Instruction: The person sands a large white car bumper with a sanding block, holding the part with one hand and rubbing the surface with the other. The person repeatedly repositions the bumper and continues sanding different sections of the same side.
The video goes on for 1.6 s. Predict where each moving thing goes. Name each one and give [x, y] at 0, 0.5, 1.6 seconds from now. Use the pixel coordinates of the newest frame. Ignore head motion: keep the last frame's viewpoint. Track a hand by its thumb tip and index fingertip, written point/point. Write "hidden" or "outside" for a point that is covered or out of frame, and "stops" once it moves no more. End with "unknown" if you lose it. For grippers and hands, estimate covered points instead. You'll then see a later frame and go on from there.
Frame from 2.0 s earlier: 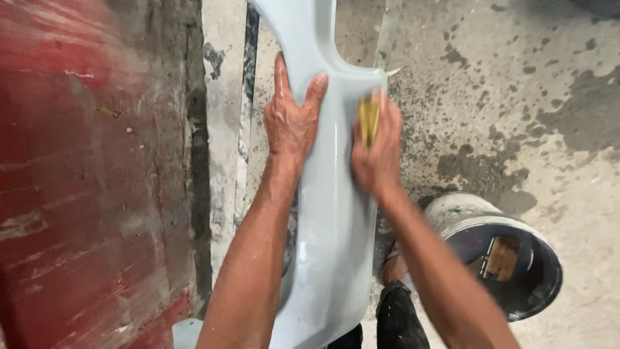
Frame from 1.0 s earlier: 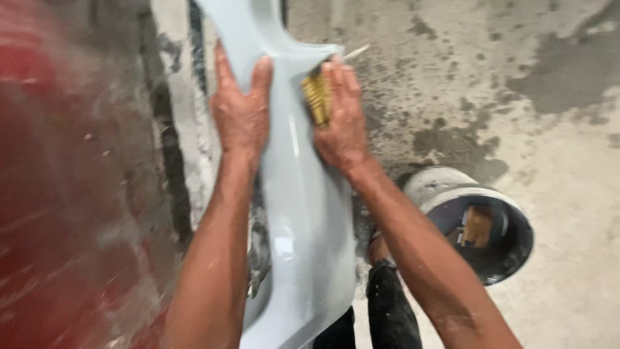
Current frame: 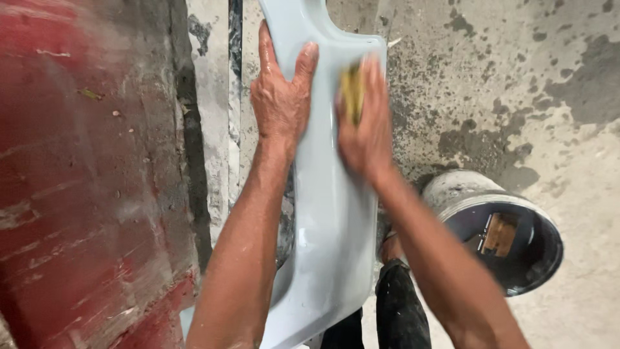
large pale gray car bumper: [327, 163] [321, 152] [324, 148]
yellow sanding pad with sandpaper: [353, 92] [342, 150] [339, 215]
right hand: [338, 97]/[365, 62] [341, 162]/[357, 133] [330, 207]/[350, 174]

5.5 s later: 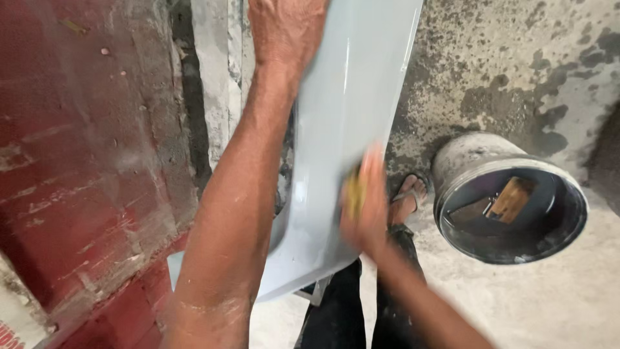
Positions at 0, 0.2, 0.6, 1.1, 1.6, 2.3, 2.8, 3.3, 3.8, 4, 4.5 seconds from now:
large pale gray car bumper: hidden hidden [342, 115] [332, 113] [333, 113] [351, 119] [344, 112] [344, 99] [340, 107] stops
yellow sanding pad with sandpaper: [355, 194] [388, 47] [379, 28] [363, 40] [364, 89] [364, 193] [373, 211] [364, 249] [387, 52] outside outside
right hand: [348, 181]/[372, 146] [367, 95]/[384, 64] [360, 73]/[380, 31] [353, 87]/[375, 47] [364, 59]/[383, 4] [355, 180]/[372, 156] [362, 193]/[380, 165] [346, 234]/[363, 201] [376, 46]/outside outside outside

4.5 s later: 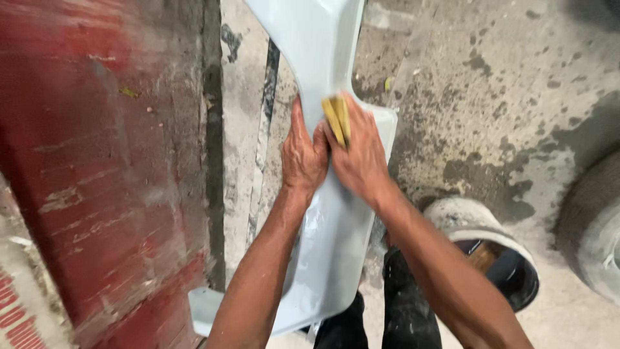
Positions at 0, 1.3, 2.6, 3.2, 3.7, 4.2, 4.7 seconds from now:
large pale gray car bumper: [339, 204] [340, 193] [355, 202] [341, 177] [339, 175] [338, 189] [290, 201]
yellow sanding pad with sandpaper: [336, 119] [350, 19] [349, 99] [368, 107] [339, 87] [364, 125] [328, 269]
left hand: [323, 122]/[295, 95] [324, 132]/[292, 105] [339, 106]/[317, 79] [347, 218]/[328, 195] [348, 221]/[327, 198] [344, 248]/[325, 225] [280, 284]/[299, 238]
right hand: [323, 107]/[333, 80] [335, 27]/[333, 52] [342, 92]/[336, 63] [361, 106]/[357, 79] [342, 98]/[326, 74] [358, 131]/[353, 110] [346, 272]/[346, 262]

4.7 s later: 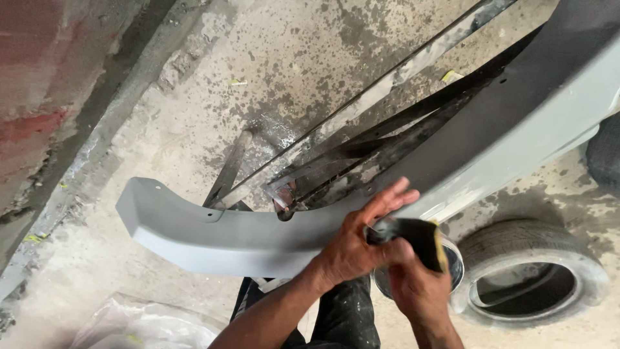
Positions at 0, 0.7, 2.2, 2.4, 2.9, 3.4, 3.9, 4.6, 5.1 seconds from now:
large pale gray car bumper: [460, 155] [445, 176] [448, 171] [448, 172] [438, 180] [439, 183] [439, 181] stops
yellow sanding pad with sandpaper: [415, 240] [375, 224] [419, 182] [423, 176] [490, 128] [520, 112] [514, 123] [471, 138] [403, 187]
left hand: [394, 243]/[399, 193] [388, 237]/[396, 208] [428, 180]/[436, 156] [431, 183]/[433, 159] [482, 157]/[500, 125] [502, 146]/[525, 112] [515, 134]/[542, 97] [473, 144]/[480, 114] [423, 181]/[431, 155]
right hand: [402, 246]/[404, 235] [501, 158]/[554, 139] [497, 166]/[540, 150] [495, 167]/[539, 151] [497, 170]/[540, 149] [498, 171]/[538, 147] [497, 170]/[533, 144] [495, 170]/[538, 144] [492, 171]/[533, 147]

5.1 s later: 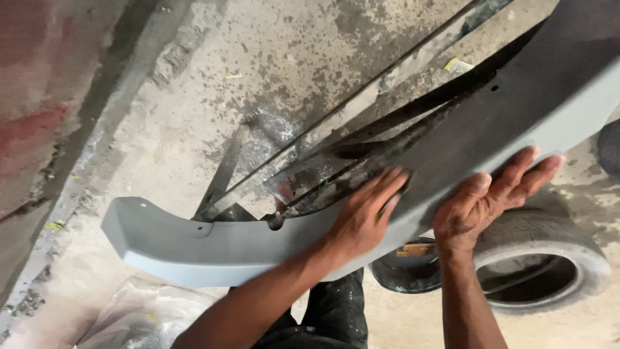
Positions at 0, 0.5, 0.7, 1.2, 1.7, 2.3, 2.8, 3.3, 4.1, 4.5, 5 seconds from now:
large pale gray car bumper: [431, 182] [438, 174] [438, 175] [432, 177] [426, 184] [421, 185] stops
yellow sanding pad with sandpaper: [392, 192] [416, 181] [406, 185] [470, 134] [477, 122] [482, 82] [475, 97] [475, 85] [475, 99] [483, 90] [490, 76]
left hand: [412, 186]/[421, 159] [407, 200]/[409, 174] [420, 188]/[426, 160] [456, 158]/[463, 130] [462, 128]/[491, 103] [480, 86]/[485, 79] [470, 89]/[478, 80] [457, 82]/[465, 80] [477, 85]/[489, 79] [479, 81]/[488, 67] [481, 76]/[492, 66]
right hand: [483, 178]/[528, 153] [467, 171]/[538, 159] [466, 168]/[538, 156] [467, 169]/[538, 158] [460, 172]/[536, 156] [446, 171]/[522, 154] [442, 169]/[519, 153] [445, 169]/[521, 153] [443, 173]/[518, 157] stops

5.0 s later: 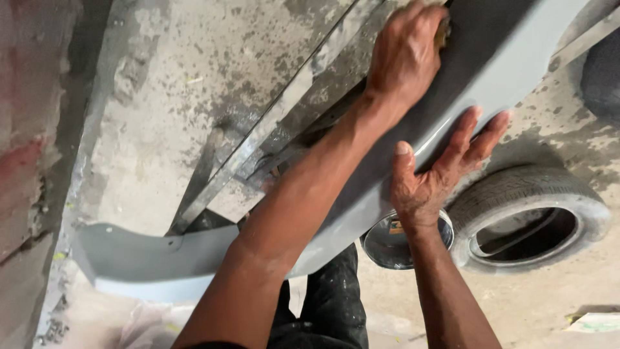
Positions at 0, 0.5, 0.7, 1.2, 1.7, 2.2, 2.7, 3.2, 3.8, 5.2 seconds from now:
large pale gray car bumper: [380, 165] [379, 166] [382, 163] [387, 159] [398, 149] [409, 145] [405, 150] [401, 150] [398, 153] [390, 155]
yellow sanding pad with sandpaper: [440, 33] [426, 54] [427, 59] [360, 167] [348, 209] [360, 201] [383, 195] [358, 212] [375, 165] [363, 199]
left hand: [431, 34]/[440, 22] [420, 49]/[427, 36] [409, 60]/[417, 50] [368, 169]/[375, 140] [371, 215]/[361, 183] [353, 228]/[355, 198] [370, 228]/[372, 200] [362, 220]/[363, 194] [370, 191]/[367, 171] [368, 205]/[372, 174]
right hand: [401, 146]/[475, 115] [402, 143]/[476, 113] [403, 144]/[477, 113] [411, 143]/[479, 114] [436, 143]/[504, 115] [451, 137]/[505, 109] [449, 134]/[507, 106] [444, 137]/[503, 107] [441, 139]/[503, 111] [458, 145]/[496, 108]

